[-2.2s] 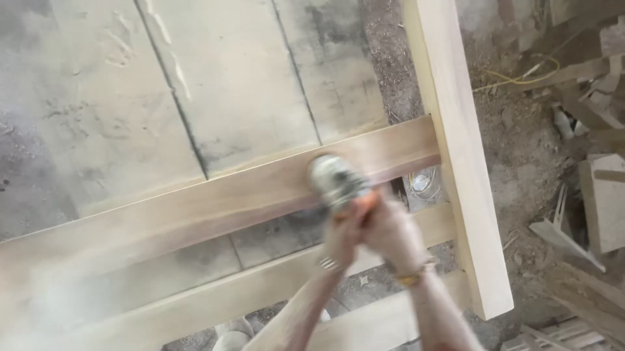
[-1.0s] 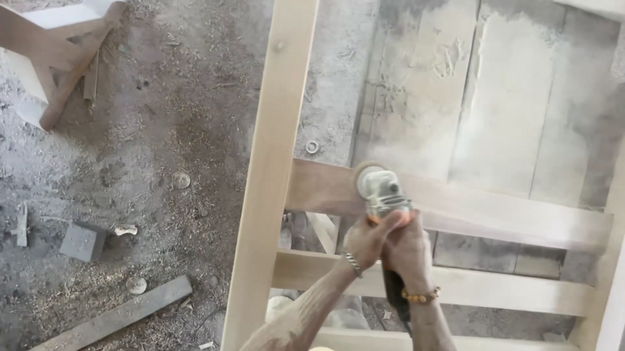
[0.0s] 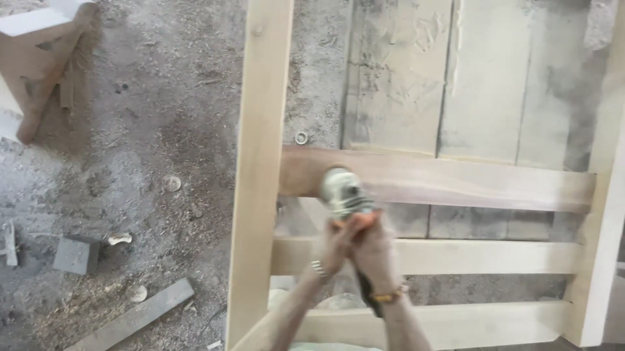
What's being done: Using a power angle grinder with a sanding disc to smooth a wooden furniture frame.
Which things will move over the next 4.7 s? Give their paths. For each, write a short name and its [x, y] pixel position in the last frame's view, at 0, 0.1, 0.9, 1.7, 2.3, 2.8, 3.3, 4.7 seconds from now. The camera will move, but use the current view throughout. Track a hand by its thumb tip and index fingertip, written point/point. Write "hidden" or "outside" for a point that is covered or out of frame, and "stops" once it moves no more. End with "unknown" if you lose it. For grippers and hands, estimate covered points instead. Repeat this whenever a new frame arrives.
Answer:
orange and silver angle grinder with sanding disc: [353, 211] [331, 210] [542, 224] [475, 203] [319, 184] [397, 270] [339, 275] [336, 279]
left hand: [356, 219]/[355, 219] [336, 220]/[338, 217] [571, 232]/[539, 237] [482, 206]/[456, 216] [317, 188]/[336, 182] [409, 287]/[405, 276] [341, 286]/[340, 281] [338, 292]/[346, 281]
right hand: [347, 232]/[369, 216] [328, 228]/[348, 207] [528, 234]/[544, 233] [480, 211]/[480, 212] [316, 198]/[339, 188] [381, 280]/[407, 269] [333, 290]/[353, 278] [340, 307]/[349, 285]

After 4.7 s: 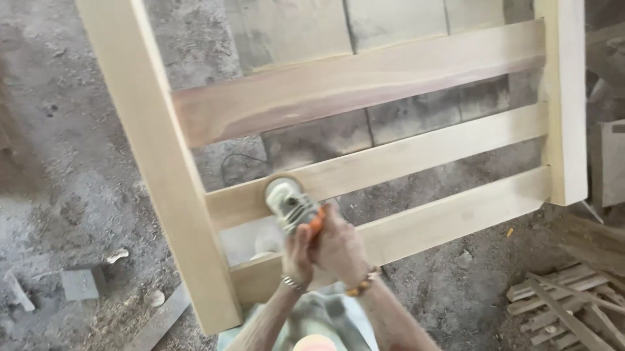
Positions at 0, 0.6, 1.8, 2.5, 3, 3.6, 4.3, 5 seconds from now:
orange and silver angle grinder with sanding disc: [303, 218] [331, 218] [530, 154] [488, 170] [300, 215] [414, 247] [391, 258] [290, 276]
left hand: [301, 228]/[314, 217] [340, 225]/[346, 216] [549, 155]/[513, 163] [505, 172]/[476, 179] [298, 224]/[313, 211] [424, 258]/[400, 250] [399, 271]/[398, 262] [285, 288]/[295, 274]
right hand: [317, 245]/[319, 220] [364, 210]/[367, 196] [526, 165]/[542, 163] [480, 184]/[499, 176] [305, 232]/[321, 211] [399, 266]/[423, 244] [391, 271]/[401, 259] [282, 301]/[307, 282]

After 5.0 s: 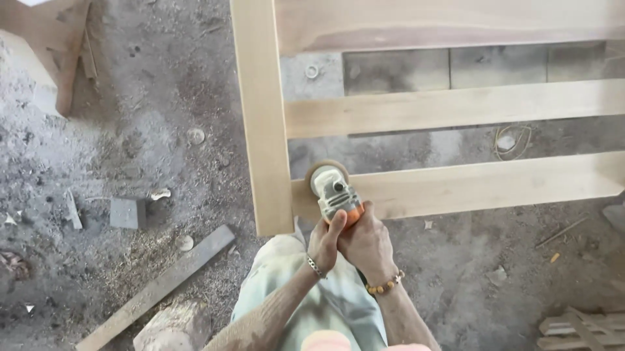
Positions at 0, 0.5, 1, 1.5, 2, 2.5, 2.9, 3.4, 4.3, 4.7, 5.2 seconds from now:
orange and silver angle grinder with sanding disc: [342, 207] [339, 243] [335, 245] [482, 232] [592, 221] [611, 188] [515, 207] [520, 196] [464, 216] [438, 213] [390, 234]
left hand: [338, 214]/[343, 213] [341, 250]/[347, 244] [331, 252]/[346, 246] [496, 237]/[477, 230] [621, 223]/[564, 226] outside/[602, 193] [535, 213]/[522, 204] [534, 200]/[509, 200] [482, 223]/[469, 212] [448, 219]/[435, 216] [393, 241]/[395, 231]
right hand: [333, 226]/[360, 214] [333, 262]/[357, 247] [335, 260]/[351, 247] [478, 241]/[502, 234] [579, 234]/[600, 230] [595, 193]/[612, 195] [513, 232]/[511, 218] [517, 211]/[537, 199] [460, 234]/[477, 212] [431, 231]/[451, 215] [391, 251]/[407, 231]

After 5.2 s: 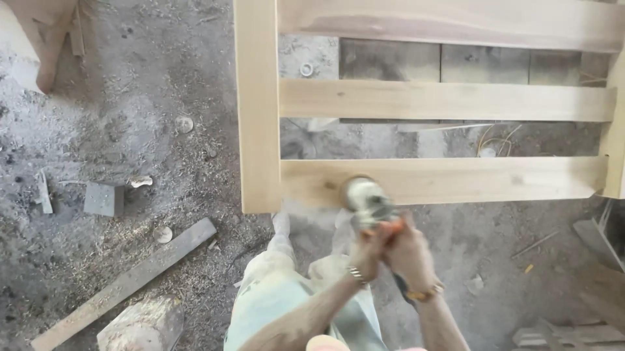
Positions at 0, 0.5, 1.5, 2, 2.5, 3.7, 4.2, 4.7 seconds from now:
orange and silver angle grinder with sanding disc: [379, 220] [350, 201] [461, 207] [345, 226] [366, 225] [507, 223] [581, 203] [589, 189]
left hand: [382, 225]/[383, 219] [351, 213]/[354, 200] [476, 213]/[462, 212] [343, 235]/[345, 228] [361, 236]/[365, 223] [512, 228]/[488, 218] [592, 204]/[568, 208] [596, 188]/[571, 199]
right hand: [379, 238]/[395, 219] [364, 219]/[377, 200] [453, 229]/[469, 213] [335, 249]/[359, 231] [360, 251]/[383, 231] [510, 235]/[526, 224] [572, 218]/[594, 216] [593, 199]/[607, 200]

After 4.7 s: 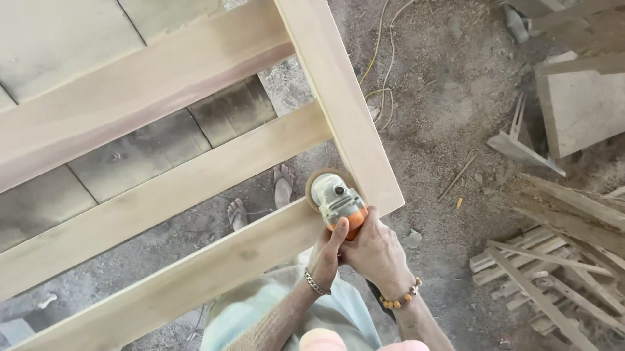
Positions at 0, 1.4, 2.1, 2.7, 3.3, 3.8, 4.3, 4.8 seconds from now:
orange and silver angle grinder with sanding disc: [346, 214] [53, 339] [147, 299] outside outside [91, 231] [274, 155] [321, 131]
left hand: [340, 219]/[352, 215] outside/[92, 321] [106, 319]/[161, 297] outside outside [68, 238]/[126, 221] [263, 158]/[293, 162] [313, 126]/[336, 141]
right hand: [337, 236]/[365, 220] outside/[74, 325] [142, 332]/[164, 308] outside outside [78, 263]/[118, 229] [271, 185]/[299, 165] [311, 163]/[344, 140]

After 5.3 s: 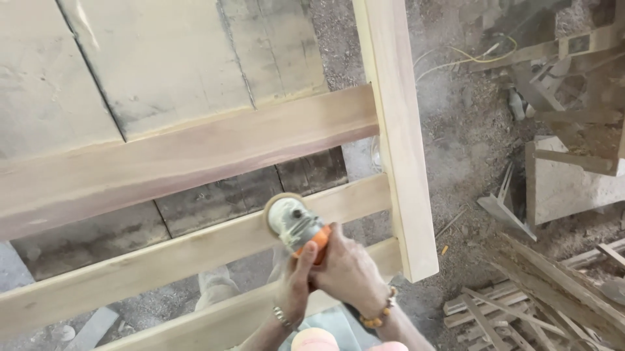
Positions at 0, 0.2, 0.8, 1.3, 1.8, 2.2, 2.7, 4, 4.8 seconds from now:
orange and silver angle grinder with sanding disc: [308, 237] [345, 224] [389, 207] [374, 212] [345, 229] [394, 209] [398, 207] [371, 116] [300, 132]
left hand: [307, 241]/[316, 233] [347, 229]/[353, 228] [392, 207]/[402, 213] [377, 212]/[382, 216] [352, 228]/[362, 227] [400, 207]/[410, 217] [404, 205]/[409, 215] [375, 113]/[367, 126] [293, 127]/[314, 135]
right hand: [310, 268]/[330, 242] [340, 249]/[366, 229] [383, 230]/[389, 219] [368, 242]/[387, 223] [352, 256]/[371, 236] [388, 230]/[411, 217] [393, 232]/[419, 224] [365, 136]/[389, 125] [297, 153]/[311, 139]

